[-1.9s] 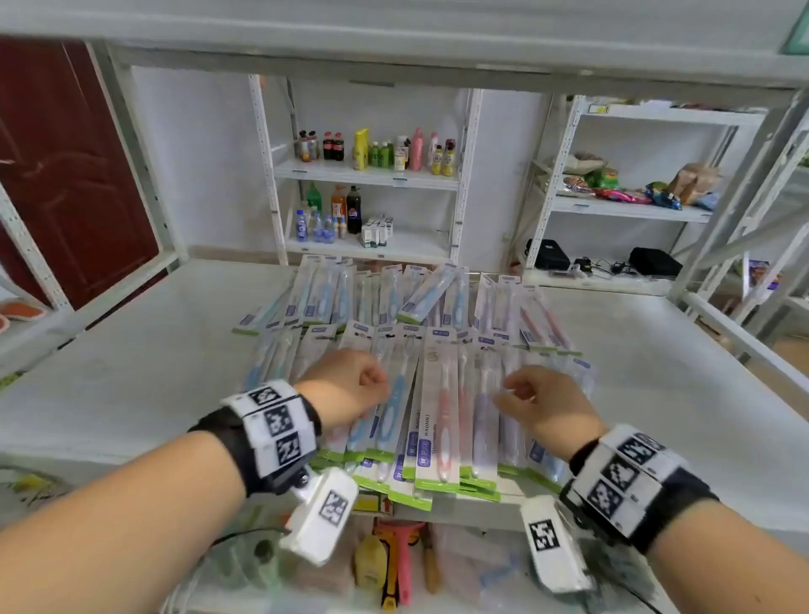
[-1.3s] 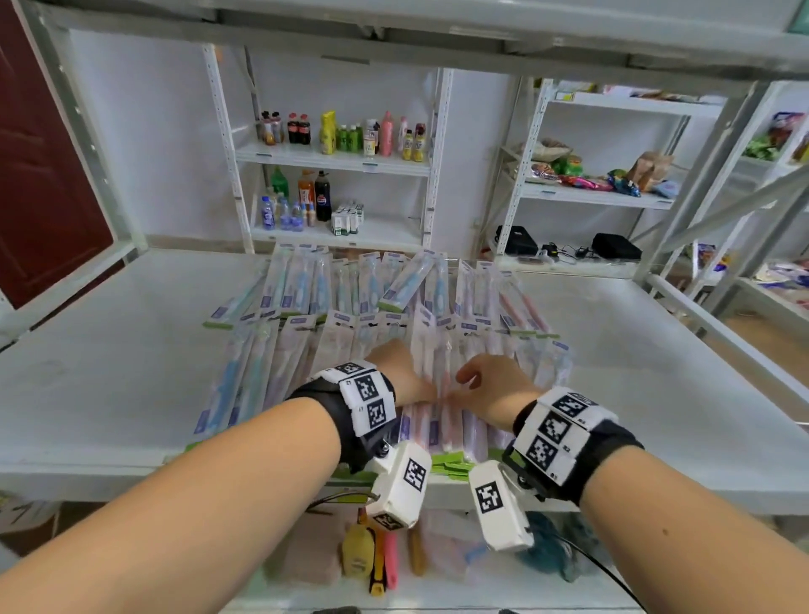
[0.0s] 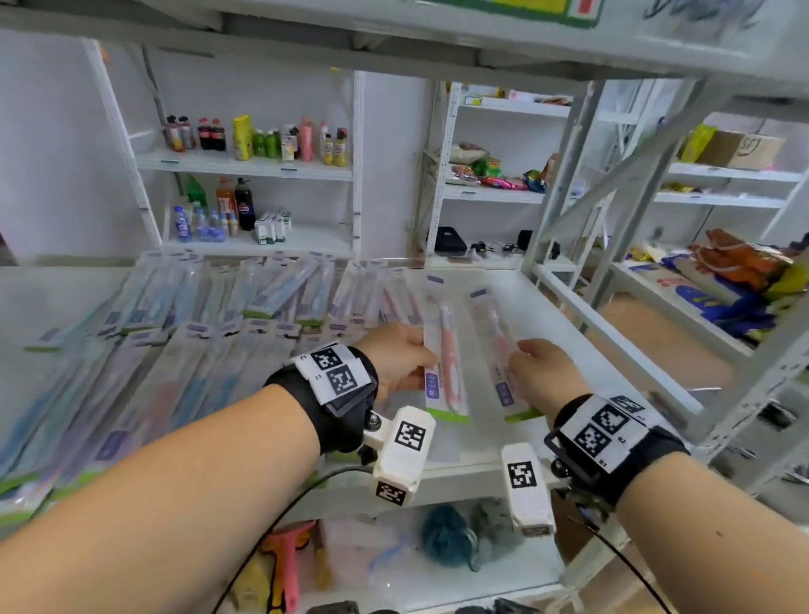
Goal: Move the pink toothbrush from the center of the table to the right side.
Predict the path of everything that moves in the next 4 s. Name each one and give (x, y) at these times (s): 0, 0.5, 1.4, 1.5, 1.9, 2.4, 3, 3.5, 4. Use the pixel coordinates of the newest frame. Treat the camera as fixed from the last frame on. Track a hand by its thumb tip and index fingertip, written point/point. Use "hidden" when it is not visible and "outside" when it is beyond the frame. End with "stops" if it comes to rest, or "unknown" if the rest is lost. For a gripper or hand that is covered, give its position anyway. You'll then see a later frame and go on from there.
pink toothbrush pack: (445, 354) (568, 388) (563, 384) stops
pink toothbrush pack: (501, 352) (603, 388) (593, 387) stops
blue toothbrush pack: hidden hidden (421, 396) (421, 396) (429, 396) (519, 361) (536, 347) (545, 308) (541, 288)
blue toothbrush pack: hidden hidden hidden hidden (406, 398) (411, 379) (446, 385) (461, 324) (493, 287)
left hand: (430, 362)/(443, 357) (556, 401)/(563, 398) (392, 374)/(395, 364) (362, 376)/(366, 366) (356, 387)/(364, 378) (438, 400)/(425, 395) (467, 422)/(464, 430) (474, 341)/(470, 353) (496, 301)/(493, 305)
right hand: (514, 358)/(510, 347) (605, 392)/(604, 372) (424, 386)/(445, 371) (400, 389)/(432, 377) (416, 398)/(433, 405) (520, 361)/(524, 348) (541, 359)/(533, 370) (552, 313)/(549, 318) (546, 296)/(543, 303)

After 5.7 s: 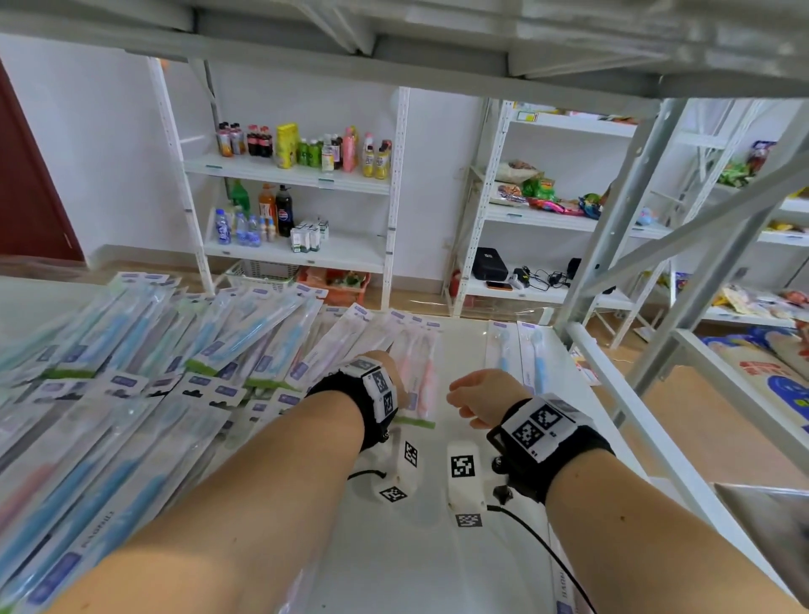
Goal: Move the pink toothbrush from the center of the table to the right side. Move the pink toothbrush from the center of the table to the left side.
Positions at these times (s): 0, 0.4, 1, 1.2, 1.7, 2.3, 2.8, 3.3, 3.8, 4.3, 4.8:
pink toothbrush pack: (402, 358) (394, 348) (371, 333) (377, 331) (432, 386) (525, 534) (532, 532) (527, 512) (533, 514) stops
pink toothbrush pack: (426, 373) (426, 370) (428, 364) (429, 363) (509, 389) (644, 583) (645, 587) (644, 596) (622, 586) stops
purple toothbrush pack: hidden hidden hidden hidden hidden hidden hidden hidden hidden (168, 577) (129, 487)
left hand: (403, 401)/(383, 391) (372, 350)/(362, 349) (352, 347)/(354, 353) (359, 347)/(364, 345) (416, 415)/(423, 418) (524, 600)/(525, 574) (539, 593)/(532, 554) (522, 602)/(511, 554) (321, 536)/(341, 504) (208, 574)/(182, 548) (181, 501)/(184, 477)
right hand: (450, 394)/(451, 389) (409, 399)/(438, 398) (434, 413)/(451, 397) (419, 404)/(454, 405) (503, 428)/(531, 398) outside/(656, 554) outside/(645, 565) (611, 589)/(615, 545) (446, 538)/(458, 512) (263, 542)/(307, 502) (232, 532)/(279, 547)

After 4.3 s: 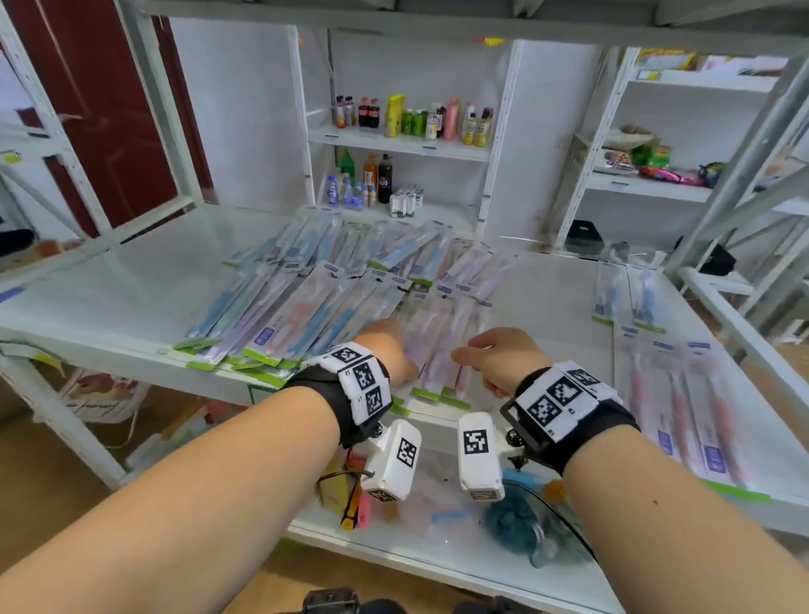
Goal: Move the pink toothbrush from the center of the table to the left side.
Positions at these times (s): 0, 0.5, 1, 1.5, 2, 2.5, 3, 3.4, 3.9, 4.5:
purple toothbrush pack: (420, 335) (417, 290) (392, 275) (333, 260) (121, 273) (81, 303) (99, 305) (85, 304) (93, 294) (93, 294)
purple toothbrush pack: (446, 344) (441, 344) (457, 323) (385, 261) (178, 253) (128, 297) (128, 301) (130, 291) stops
left hand: (413, 368)/(395, 353) (399, 322)/(392, 315) (386, 301)/(378, 295) (321, 273)/(332, 274) (113, 307)/(135, 296) (63, 321)/(76, 305) (71, 320)/(79, 299) (73, 299)/(84, 277) (272, 292)/(273, 288) (414, 346)/(422, 352)
right hand: (451, 350)/(469, 343) (424, 350)/(450, 367) (460, 334)/(460, 350) (391, 271)/(379, 283) (186, 271)/(175, 273) (111, 304)/(138, 284) (112, 312)/(135, 293) (128, 293)/(144, 279) (328, 287)/(333, 283) (473, 369)/(494, 361)

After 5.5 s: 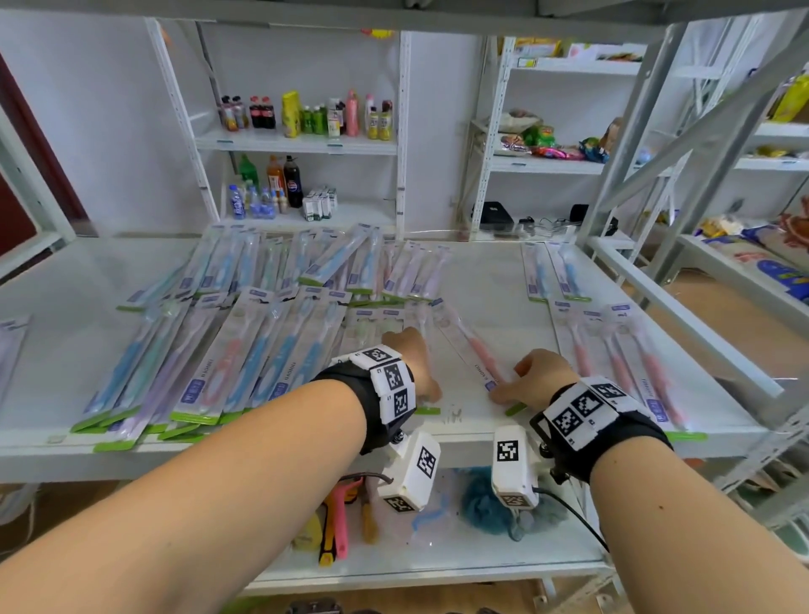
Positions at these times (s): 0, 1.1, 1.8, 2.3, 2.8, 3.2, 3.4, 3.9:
pink toothbrush pack: (478, 354) (488, 314) (143, 248) (69, 264) (58, 260) (58, 267) stops
pink toothbrush pack: (422, 348) (420, 334) (102, 263) (12, 275) (37, 263) (44, 268) stops
left hand: (437, 395)/(416, 364) (408, 348)/(407, 356) (82, 284)/(83, 285) (2, 290)/outside (26, 293)/(17, 280) (23, 287)/(13, 275) (20, 287)/(10, 271) (101, 309)/(127, 294)
right hand: (489, 394)/(517, 382) (489, 349)/(499, 343) (182, 274)/(167, 273) (96, 277)/(111, 270) (91, 289)/(111, 280) (93, 284)/(114, 273) (101, 279)/(119, 267) (165, 296)/(161, 284)

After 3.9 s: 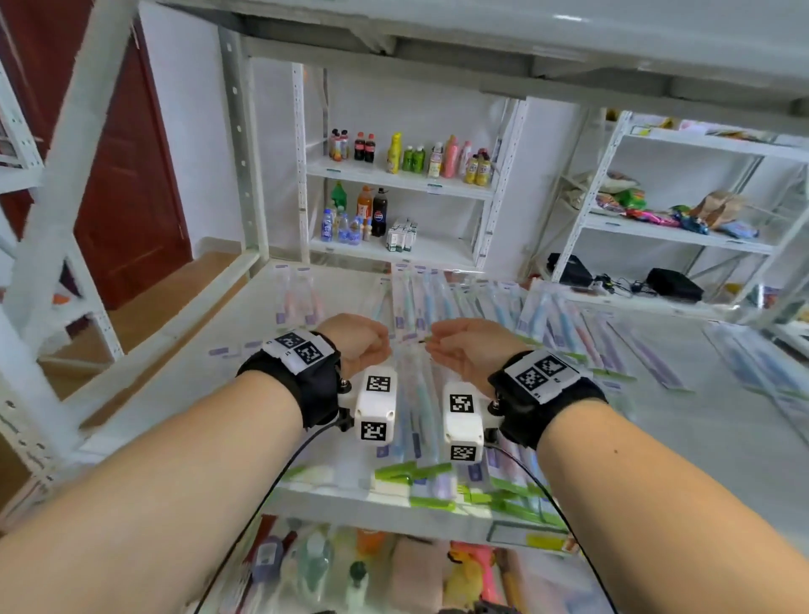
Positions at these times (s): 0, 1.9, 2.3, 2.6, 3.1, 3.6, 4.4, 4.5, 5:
pink toothbrush pack: (307, 297) hidden (303, 293) (332, 290) (367, 284) (435, 280) outside outside outside
pink toothbrush pack: (284, 296) (280, 295) (278, 289) (280, 286) (283, 282) (386, 276) outside outside outside
left hand: (374, 350)/(389, 337) (268, 310)/(270, 299) (271, 301)/(280, 309) unknown

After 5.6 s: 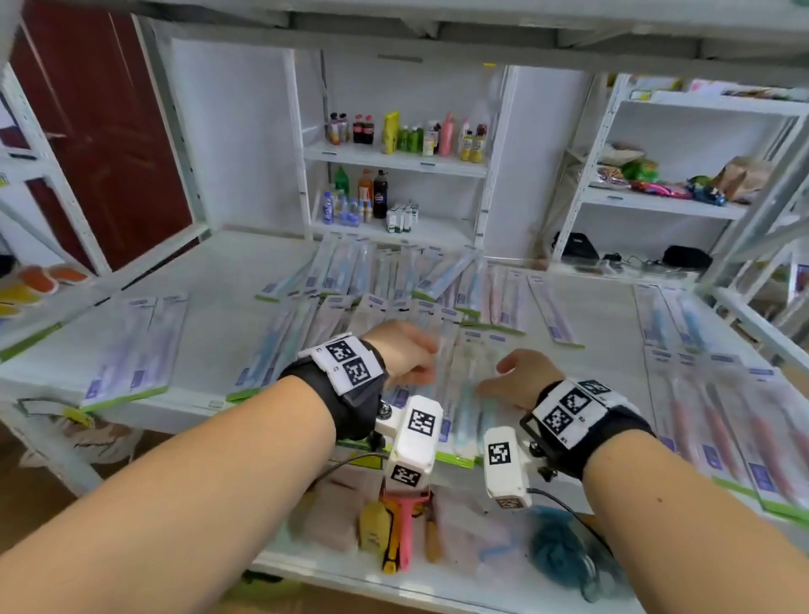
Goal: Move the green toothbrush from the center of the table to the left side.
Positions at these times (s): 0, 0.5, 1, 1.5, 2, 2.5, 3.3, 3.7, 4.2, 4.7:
green toothbrush pack: (490, 392) (554, 395) (567, 411) (605, 405) (592, 331) (361, 266) (222, 253) (196, 250) (189, 236) (189, 236)
green toothbrush pack: (463, 395) (498, 400) (513, 401) (528, 399) (517, 374) (316, 274) (182, 247) stops
left hand: (432, 362)/(440, 351) (482, 389)/(476, 385) (552, 452)/(520, 428) (541, 459)/(516, 435) (496, 370)/(489, 387) (301, 304)/(309, 312) (180, 263)/(174, 263) (184, 258)/(180, 256) (260, 272)/(257, 280) (271, 286)/(263, 291)
right hand: (477, 385)/(500, 370) (551, 415)/(570, 404) (573, 454)/(603, 447) (614, 447)/(621, 438) (573, 358)/(573, 358) (372, 278)/(371, 289) (235, 268)/(253, 264) (226, 279)/(237, 273) (305, 272)/(319, 273) (296, 286)/(323, 280)

